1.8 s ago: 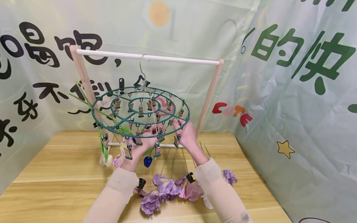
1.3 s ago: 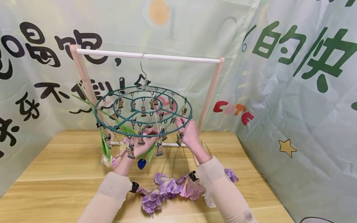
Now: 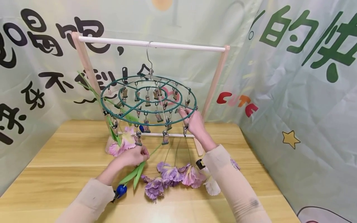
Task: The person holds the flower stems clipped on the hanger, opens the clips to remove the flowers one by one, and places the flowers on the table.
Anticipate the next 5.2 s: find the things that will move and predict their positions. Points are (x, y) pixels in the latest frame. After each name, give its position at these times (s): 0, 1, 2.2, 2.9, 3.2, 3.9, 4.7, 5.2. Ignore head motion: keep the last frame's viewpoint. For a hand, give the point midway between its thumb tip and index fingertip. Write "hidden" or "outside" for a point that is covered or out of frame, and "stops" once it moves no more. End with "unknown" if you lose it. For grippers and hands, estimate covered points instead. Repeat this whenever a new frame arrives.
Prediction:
blue tulip: (136, 173) (143, 173) stops
pink ruffled flower: (123, 142) (123, 142) (123, 142) (123, 142) (123, 142) (130, 150) (133, 155) (135, 155)
left hand: (150, 159) (156, 160) (143, 151) (105, 128) (111, 121) (115, 115) (118, 119) (118, 120)
right hand: (186, 114) (184, 113) (194, 124) (147, 144) (140, 135) (129, 120) (132, 127) (132, 126)

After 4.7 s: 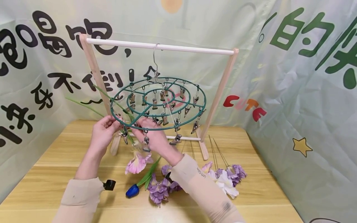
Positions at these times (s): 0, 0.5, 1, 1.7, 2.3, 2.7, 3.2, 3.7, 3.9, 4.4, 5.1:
pink ruffled flower: (138, 162) (141, 161) (141, 158) (132, 159) (122, 172) (122, 176) (125, 178) (129, 176) (129, 175) (127, 175) (125, 174)
left hand: (123, 121) (124, 121) (124, 122) (131, 122) (137, 130) (147, 140) (152, 150) (151, 153) (151, 153) (148, 149) (126, 140)
right hand: (137, 129) (137, 128) (138, 126) (144, 124) (150, 122) (152, 123) (152, 123) (152, 123) (151, 123) (149, 123) (145, 124)

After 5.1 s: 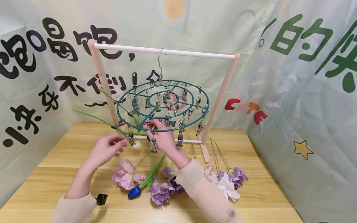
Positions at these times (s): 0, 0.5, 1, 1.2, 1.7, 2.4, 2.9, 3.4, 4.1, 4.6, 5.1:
white tulip: (116, 128) (116, 128) (116, 128) (116, 128) (112, 125) (112, 127) (114, 126) (114, 127) (110, 127) (102, 126) (94, 129)
left hand: (128, 141) (102, 123) (103, 111) (106, 109) (106, 112) (105, 117) (106, 118) (107, 118) (99, 116) (91, 111) (92, 112)
right hand: (147, 126) (141, 125) (130, 131) (126, 126) (121, 120) (121, 125) (123, 124) (124, 124) (128, 121) (131, 118) (133, 120)

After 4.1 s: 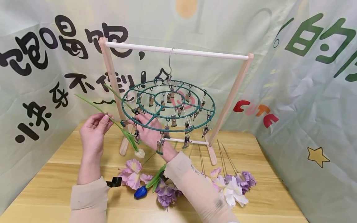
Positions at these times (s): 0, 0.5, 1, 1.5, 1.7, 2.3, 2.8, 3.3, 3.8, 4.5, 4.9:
white tulip: (120, 127) (113, 127) (105, 130) (108, 155) (107, 166) (110, 171) (113, 170) stops
blue tulip: (131, 108) (131, 108) (131, 108) (131, 108) (131, 108) (131, 108) (131, 108) (131, 108) (131, 108) (128, 111) (131, 117)
left hand: (108, 115) (100, 110) (102, 111) (117, 128) (123, 138) (136, 151) (138, 154) (137, 150) (123, 118) (116, 103) (123, 102)
right hand: (136, 120) (139, 117) (142, 120) (143, 121) (143, 121) (144, 123) (143, 125) (141, 125) (139, 123) (142, 117) (142, 109)

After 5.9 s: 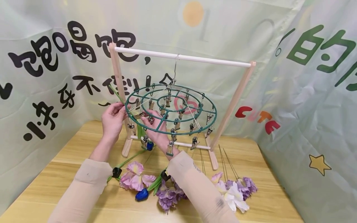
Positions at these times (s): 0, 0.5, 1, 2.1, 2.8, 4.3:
blue tulip: (137, 123) (137, 123) (137, 123) (120, 119) (105, 137) hidden
left hand: (128, 105) (128, 106) (128, 106) (119, 99) (115, 112) unknown
right hand: (145, 113) (145, 114) (146, 114) (150, 115) (152, 117) unknown

